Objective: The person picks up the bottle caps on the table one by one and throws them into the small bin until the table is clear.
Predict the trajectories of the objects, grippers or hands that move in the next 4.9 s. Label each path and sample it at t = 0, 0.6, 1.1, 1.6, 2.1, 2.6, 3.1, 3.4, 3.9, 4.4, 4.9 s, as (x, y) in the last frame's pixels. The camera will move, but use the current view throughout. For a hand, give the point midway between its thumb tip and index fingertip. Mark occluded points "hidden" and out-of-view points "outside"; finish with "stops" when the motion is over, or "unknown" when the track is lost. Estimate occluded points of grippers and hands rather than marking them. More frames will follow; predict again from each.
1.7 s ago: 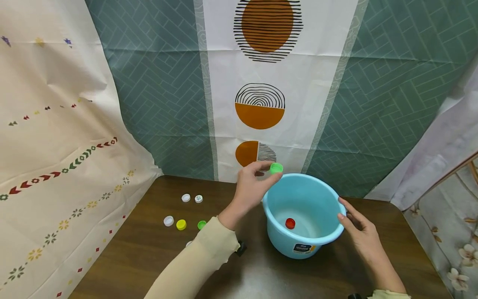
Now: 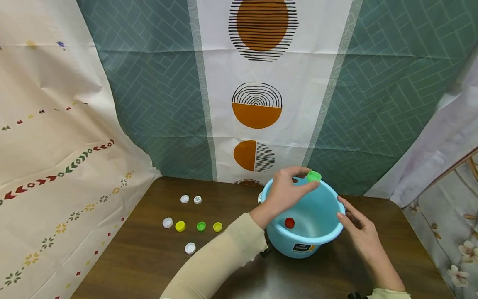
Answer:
light green bottle cap: (314, 176) (298, 227) stops
left hand: (315, 177) (316, 178) (313, 176) (298, 172) (260, 167) (225, 168) (198, 178) (196, 185) (196, 193) (197, 199) (196, 202)

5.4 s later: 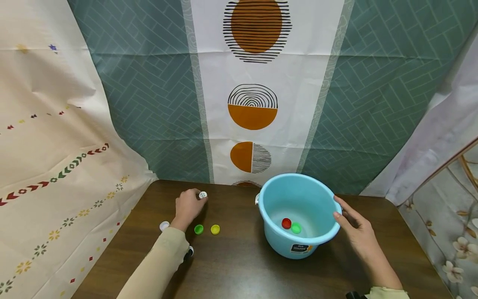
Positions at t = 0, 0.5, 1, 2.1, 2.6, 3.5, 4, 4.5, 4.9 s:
white bottle cap with printed top: (202, 195) (212, 185) (215, 182) (233, 174) (245, 169) (274, 166) (285, 167) (295, 167) (299, 169)
left hand: (201, 196) (212, 186) (215, 183) (234, 175) (246, 171) (275, 168) (287, 169) (297, 169) (302, 170)

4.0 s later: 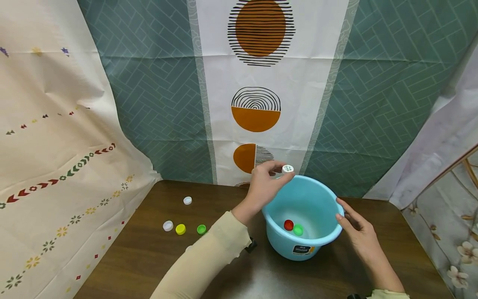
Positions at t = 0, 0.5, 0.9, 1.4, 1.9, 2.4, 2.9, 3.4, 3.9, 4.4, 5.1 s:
white bottle cap with printed top: (288, 169) (298, 169) (302, 171) (296, 215) stops
left hand: (289, 171) (299, 171) (304, 172) (304, 171) (302, 171) (295, 169) (269, 165) (237, 165) (206, 171) (180, 184) (186, 200)

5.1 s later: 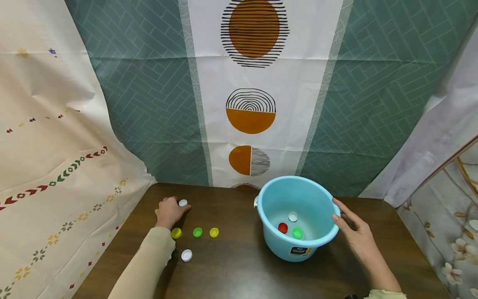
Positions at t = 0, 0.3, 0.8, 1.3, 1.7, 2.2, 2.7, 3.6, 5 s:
plain white bottle cap: (183, 203) (184, 203) (186, 202) (199, 193) (210, 183) (221, 179) (229, 177) (253, 172) (282, 170)
left hand: (181, 203) (183, 206) (184, 205) (197, 194) (210, 184) (221, 180) (229, 176) (254, 173) (283, 171)

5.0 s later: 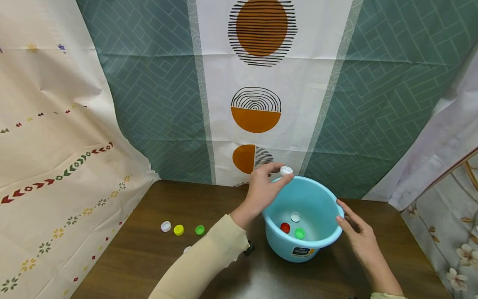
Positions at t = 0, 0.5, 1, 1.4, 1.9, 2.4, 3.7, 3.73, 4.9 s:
plain white bottle cap: (286, 170) (288, 173) (281, 228) stops
left hand: (287, 171) (289, 174) (288, 172) (288, 172) (278, 172) (244, 174) (216, 230) (216, 231) (215, 236)

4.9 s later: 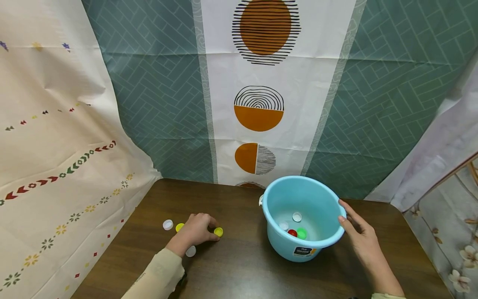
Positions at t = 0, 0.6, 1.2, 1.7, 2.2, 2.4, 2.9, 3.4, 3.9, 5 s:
yellow bottle cap: (218, 232) (223, 220) (231, 207) (232, 197) (242, 189) (247, 187) (260, 181) (274, 177) (285, 175) (288, 208)
left hand: (217, 235) (222, 224) (229, 209) (231, 199) (241, 190) (247, 188) (260, 183) (274, 178) (284, 176) (293, 176)

